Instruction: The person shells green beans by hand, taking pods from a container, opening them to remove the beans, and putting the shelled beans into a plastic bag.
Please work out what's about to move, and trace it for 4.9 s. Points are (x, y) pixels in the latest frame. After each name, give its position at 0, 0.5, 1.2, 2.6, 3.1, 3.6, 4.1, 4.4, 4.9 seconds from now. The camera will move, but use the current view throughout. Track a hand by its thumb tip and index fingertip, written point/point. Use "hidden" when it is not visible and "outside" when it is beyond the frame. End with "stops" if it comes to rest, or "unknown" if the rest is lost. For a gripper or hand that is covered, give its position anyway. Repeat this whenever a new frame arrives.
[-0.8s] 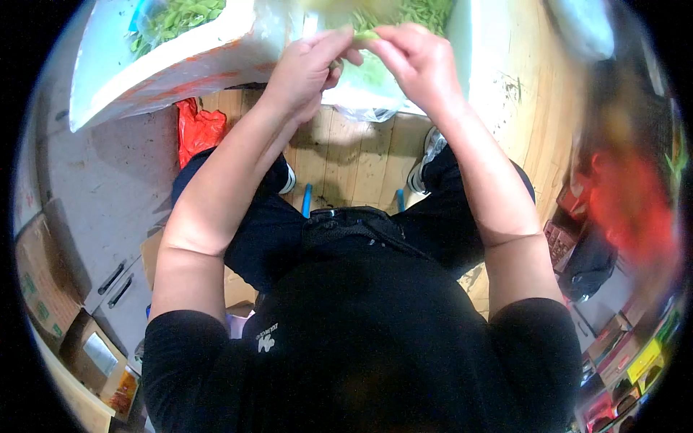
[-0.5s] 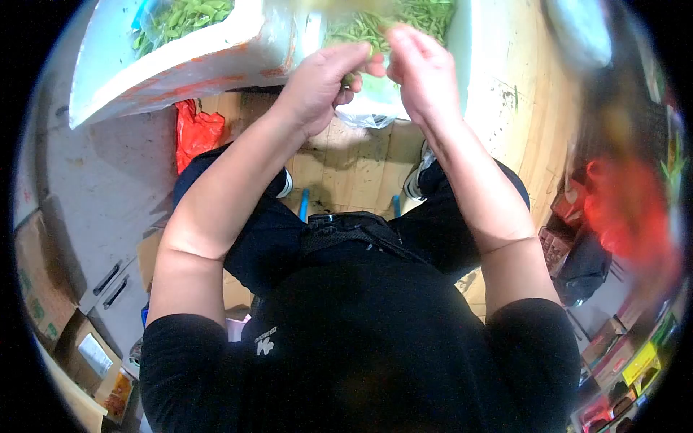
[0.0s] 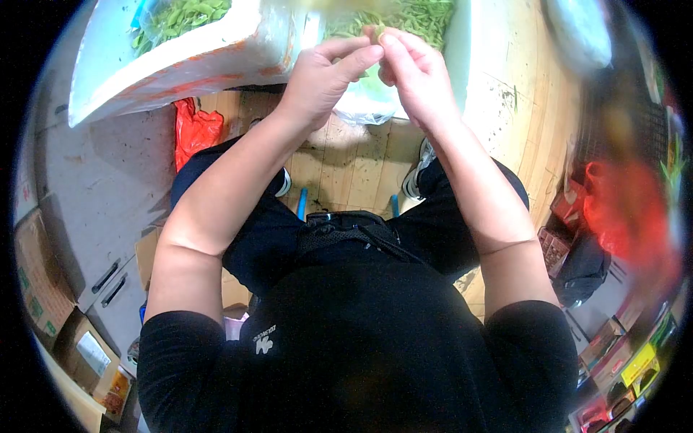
single green bean pod: (375, 36) (375, 39) (373, 43) (357, 52) (320, 12) hidden hidden hidden hidden
handful of green bean pods: hidden hidden (353, 80) hidden (301, 60) (180, 61) (336, 89) (344, 83) (328, 85)
left hand: (377, 55)/(379, 46) (378, 63)/(377, 50) (372, 60)/(372, 51) (353, 61)/(358, 59) (298, 15)/(315, 23) (149, 32)/(172, 15) (356, 60)/(375, 64) (366, 54)/(379, 61) (332, 49)/(353, 57)
right hand: (384, 39)/(368, 39) (379, 46)/(376, 42) (386, 40)/(369, 41) (362, 60)/(357, 46) outside outside (415, 69)/(411, 70) (388, 88)/(385, 86) (374, 69)/(381, 62)

